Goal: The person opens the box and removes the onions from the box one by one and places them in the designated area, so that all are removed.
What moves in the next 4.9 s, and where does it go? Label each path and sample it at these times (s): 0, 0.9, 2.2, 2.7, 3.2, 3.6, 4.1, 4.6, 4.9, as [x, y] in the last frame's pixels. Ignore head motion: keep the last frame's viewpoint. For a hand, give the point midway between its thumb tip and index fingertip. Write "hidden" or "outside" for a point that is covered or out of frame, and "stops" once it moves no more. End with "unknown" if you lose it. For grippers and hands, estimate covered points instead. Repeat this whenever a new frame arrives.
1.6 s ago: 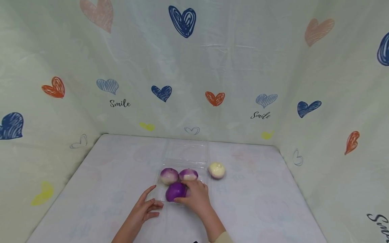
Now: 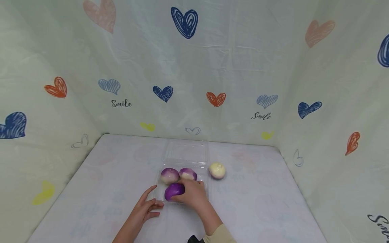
dark purple onion: [175, 192] [181, 182] [230, 170] [238, 174] [232, 167] [231, 171] stops
purple onion with pale pink end: hidden [196, 195] [196, 195] [196, 195] [196, 195] [196, 195] [197, 193] [193, 192] [189, 191]
right hand: [171, 194] [179, 184] [229, 174] [237, 177] [237, 177] [235, 170] stops

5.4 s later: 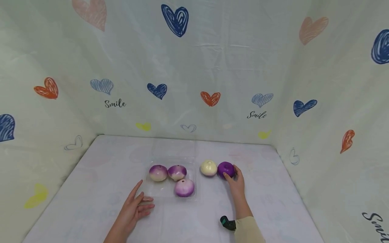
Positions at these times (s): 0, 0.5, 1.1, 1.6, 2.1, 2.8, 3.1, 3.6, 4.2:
right hand: [228, 170] [227, 171] [229, 171] [218, 174] [193, 184] [179, 191] [178, 191] stops

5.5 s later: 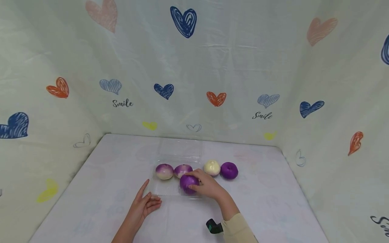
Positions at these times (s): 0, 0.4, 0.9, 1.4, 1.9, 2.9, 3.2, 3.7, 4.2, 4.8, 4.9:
purple onion with pale pink end: [190, 184] [200, 178] [217, 175] [237, 171] [247, 173] [252, 174] [251, 175] [249, 174] [247, 173] stops
right hand: [185, 182] [199, 174] [218, 172] [235, 172] [246, 174] [254, 175] [253, 175] [250, 175] stops

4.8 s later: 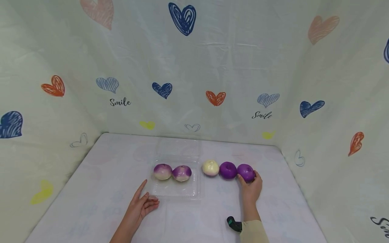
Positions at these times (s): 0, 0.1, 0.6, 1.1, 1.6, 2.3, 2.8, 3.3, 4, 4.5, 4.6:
right hand: [247, 175] [247, 175] [247, 175] [247, 175] [251, 172] [224, 167] [202, 171] [185, 177] [177, 179] [175, 182] [175, 182]

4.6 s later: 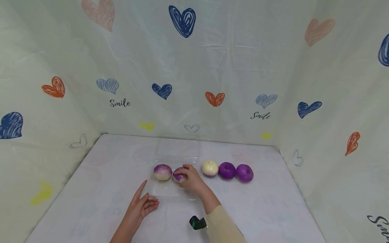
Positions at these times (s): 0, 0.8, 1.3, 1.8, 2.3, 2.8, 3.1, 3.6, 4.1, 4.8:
white and purple onion: [181, 175] [180, 181] [181, 183] [189, 176] [202, 170] [216, 171] [225, 171] [243, 173] [255, 176] [264, 181]
right hand: [175, 182] [173, 184] [175, 181] [188, 170] [201, 166] [216, 168] [225, 170] [242, 174] [255, 177] [266, 181]

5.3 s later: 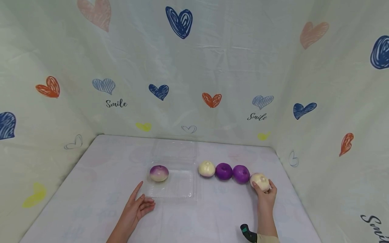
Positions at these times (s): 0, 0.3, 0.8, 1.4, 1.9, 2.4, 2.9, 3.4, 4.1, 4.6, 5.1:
right hand: [263, 183] [263, 182] [265, 178] [265, 179] [265, 180] [264, 180] [265, 179] [265, 180] [264, 180] [263, 175] [245, 175]

